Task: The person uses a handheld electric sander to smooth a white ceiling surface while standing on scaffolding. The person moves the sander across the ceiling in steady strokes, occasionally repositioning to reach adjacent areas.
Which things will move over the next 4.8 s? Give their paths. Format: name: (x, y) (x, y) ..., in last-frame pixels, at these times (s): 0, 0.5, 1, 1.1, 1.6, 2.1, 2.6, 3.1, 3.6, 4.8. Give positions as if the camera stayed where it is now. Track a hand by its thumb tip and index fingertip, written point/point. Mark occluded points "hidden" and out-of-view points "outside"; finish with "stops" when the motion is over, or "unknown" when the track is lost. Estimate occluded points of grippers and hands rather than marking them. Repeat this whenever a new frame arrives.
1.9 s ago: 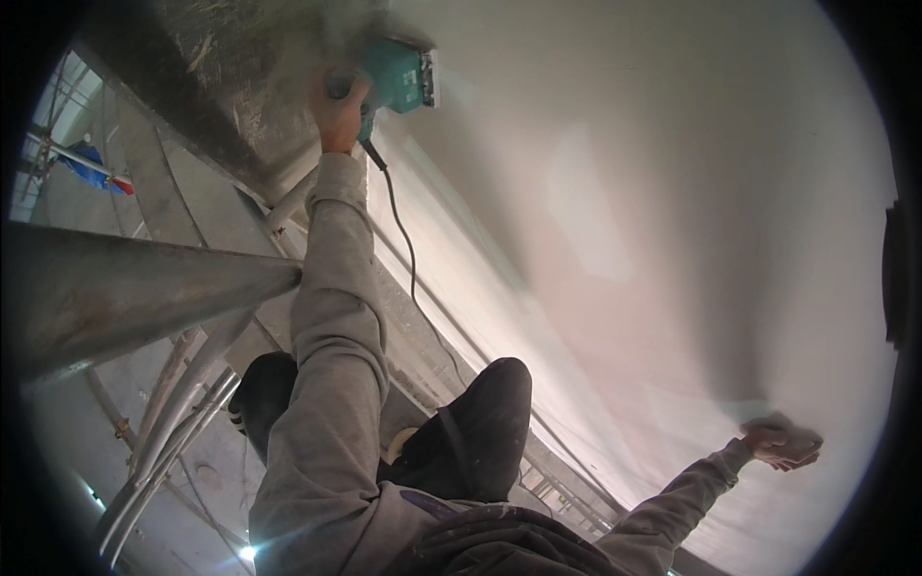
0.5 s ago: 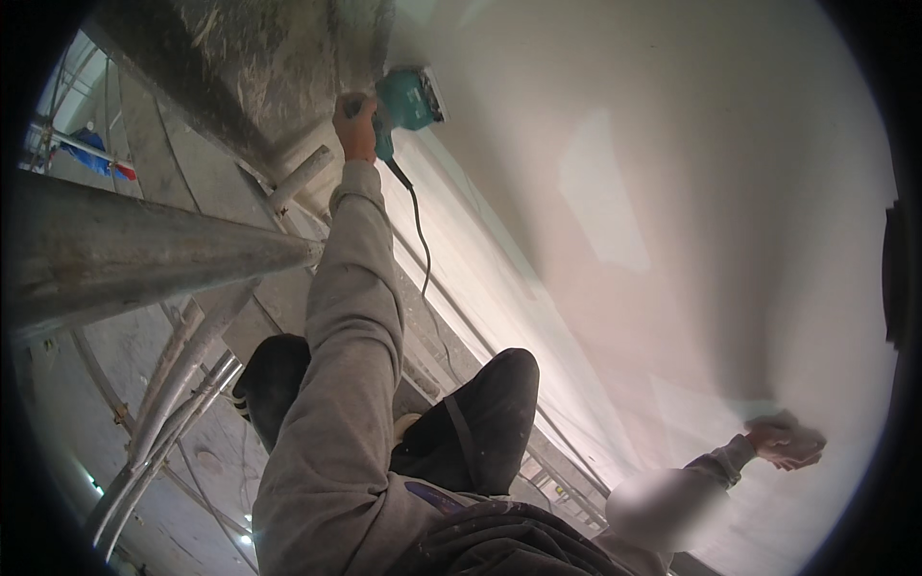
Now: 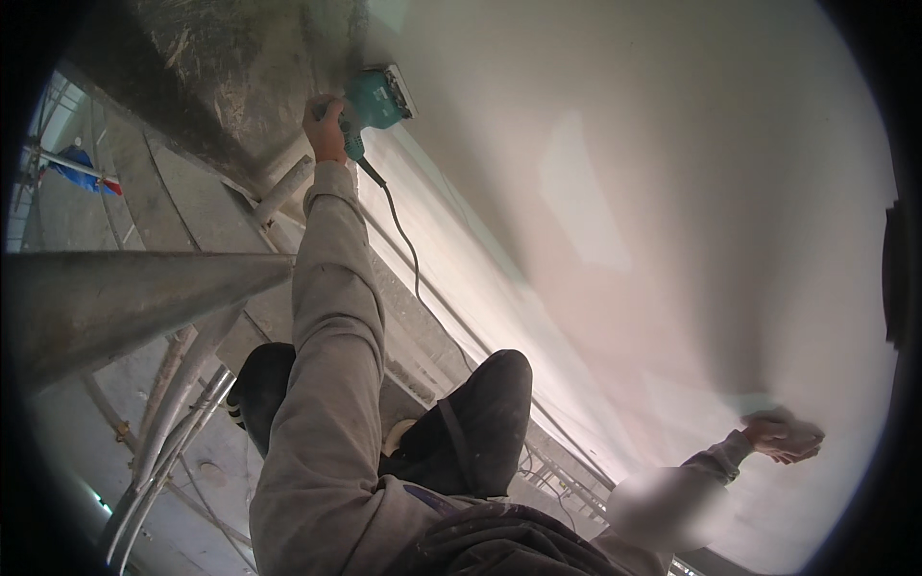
teal corded electric sander: (367, 102) (390, 151) (365, 116) (367, 118) (375, 67) (377, 72) (384, 75) (352, 86) (368, 106) (386, 130)
left hand: (340, 105)/(336, 102) (363, 152)/(358, 149) (339, 117)/(334, 113) (341, 117)/(336, 113) (342, 69)/(332, 60) (347, 73)/(335, 65) (350, 78)/(336, 68) (331, 91)/(321, 80) (340, 106)/(334, 104) (356, 128)/(351, 124)
right hand: (793, 425)/(821, 431) (794, 422)/(819, 432) (796, 425)/(823, 434) (797, 425)/(823, 434) (792, 422)/(818, 431) (796, 425)/(822, 433) (791, 422)/(814, 432) (782, 406)/(796, 414) (746, 362)/(779, 368) (719, 333)/(759, 332)

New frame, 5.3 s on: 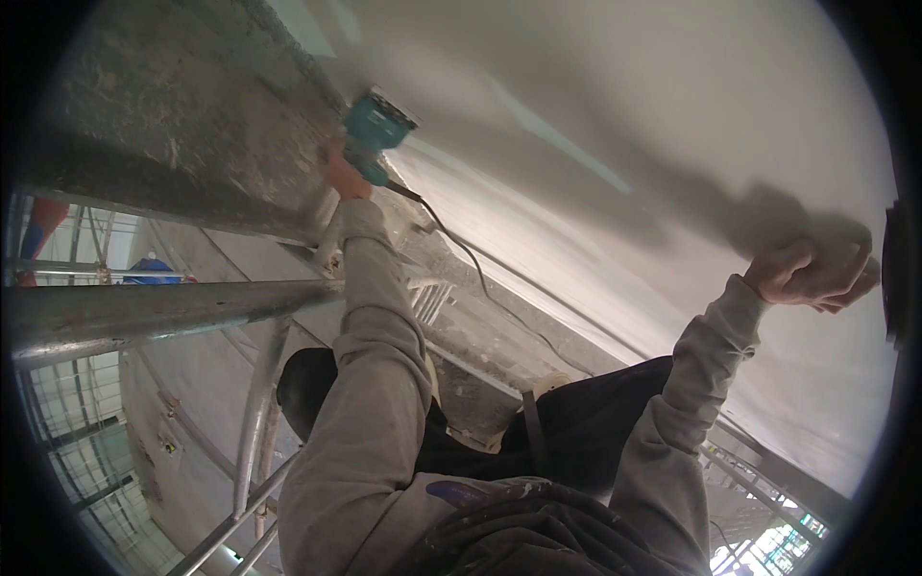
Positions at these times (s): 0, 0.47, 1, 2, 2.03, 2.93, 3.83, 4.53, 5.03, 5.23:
teal corded electric sander: (372, 131) (438, 163) (436, 136) (429, 132) (426, 132) (411, 121) (365, 88) (379, 98) (384, 87) (384, 97)
left hand: (349, 141)/(347, 136) (411, 173)/(403, 170) (410, 152)/(396, 147) (392, 144)/(384, 143) (391, 144)/(383, 143) (367, 130)/(366, 130) (332, 95)/(320, 94) (340, 97)/(332, 102) (372, 98)/(348, 94) (374, 107)/(347, 103)
right hand: (820, 240)/(861, 227) (809, 236)/(859, 225) (786, 242)/(821, 225) (530, 291)/(525, 259) (531, 291)/(526, 259) (552, 300)/(550, 266) (552, 302)/(550, 270) (533, 293)/(531, 263) (533, 285)/(533, 255) (537, 285)/(537, 256)

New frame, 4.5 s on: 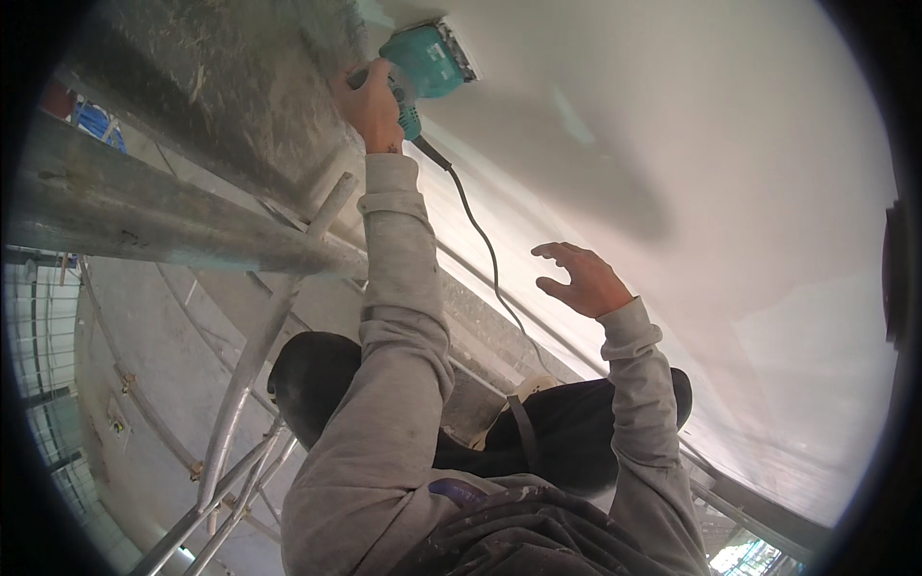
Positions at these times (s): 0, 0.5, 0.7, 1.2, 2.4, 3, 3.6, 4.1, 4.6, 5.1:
teal corded electric sander: (419, 69) (437, 55) (432, 66) (425, 43) (544, 163) (501, 50) (506, 70) (508, 70) (527, 44) (453, 24)
left hand: (383, 59)/(368, 64) (423, 64)/(399, 53) (419, 74)/(393, 64) (405, 47)/(384, 35) (525, 174)/(506, 164) (488, 56)/(458, 41) (496, 69)/(466, 58) (499, 72)/(467, 62) (507, 51)/(488, 35) (436, 29)/(414, 21)
right hand: (541, 284)/(539, 256) (540, 277)/(540, 249) (545, 278)/(545, 250) (549, 280)/(548, 253) (526, 264)/(539, 210) (577, 258)/(594, 204) (582, 261)/(600, 208) (580, 262)/(598, 207) (577, 257)/(593, 206) (579, 252)/(596, 202)

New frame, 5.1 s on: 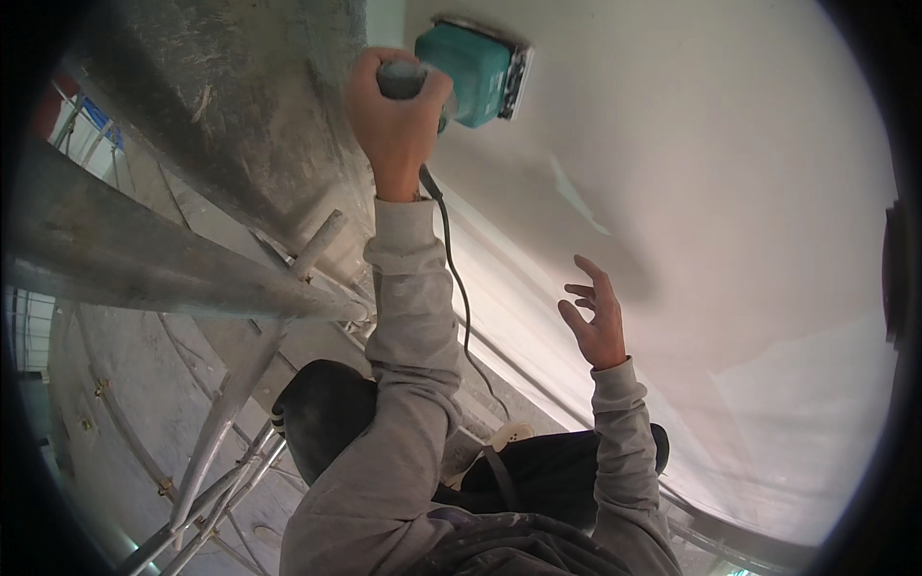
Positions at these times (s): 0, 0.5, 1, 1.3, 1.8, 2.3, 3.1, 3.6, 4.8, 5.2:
teal corded electric sander: (455, 76) (489, 63) (540, 82) (573, 112) (476, 43) (466, 21) (460, 34) (504, 140) (466, 139) (556, 251)
left hand: (438, 80)/(417, 70) (462, 68)/(444, 52) (525, 96)/(496, 76) (583, 137)/(512, 71) (475, 38)/(391, 23) (455, 18)/(387, 10) (448, 34)/(385, 21) (488, 142)/(447, 127) (406, 130)/(411, 133) (523, 253)/(514, 251)
right hand: (560, 307)/(579, 259) (558, 299)/(576, 252) (504, 227)/(518, 167) (493, 211)/(510, 163) (432, 144)/(454, 111) (425, 127)/(448, 91) (416, 138)/(443, 111) (469, 228)/(487, 200) (443, 223)/(459, 195) (533, 324)/(547, 295)

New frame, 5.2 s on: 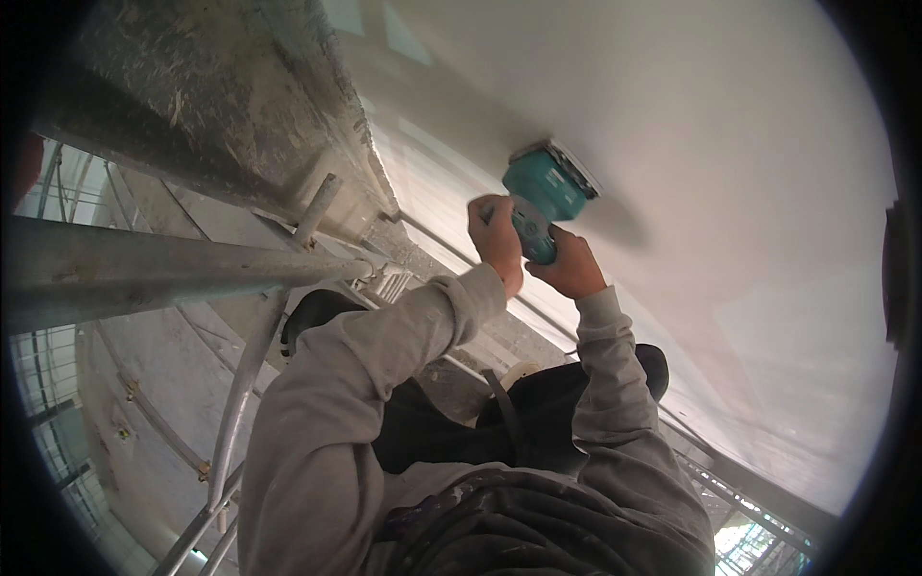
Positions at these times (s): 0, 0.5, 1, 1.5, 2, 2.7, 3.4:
teal corded electric sander: (543, 193) (529, 207) (534, 220) (560, 214) (599, 226) (543, 237) (532, 244)
left hand: (507, 198)/(499, 196) (504, 212)/(497, 211) (501, 224)/(498, 223) (566, 249)/(514, 219) (613, 265)/(555, 232) (530, 243)/(510, 247) (509, 249)/(505, 253)
right hand: (526, 266)/(540, 236) (499, 266)/(518, 247) (519, 265)/(534, 256) (549, 262)/(559, 251) (582, 285)/(593, 267) unknown

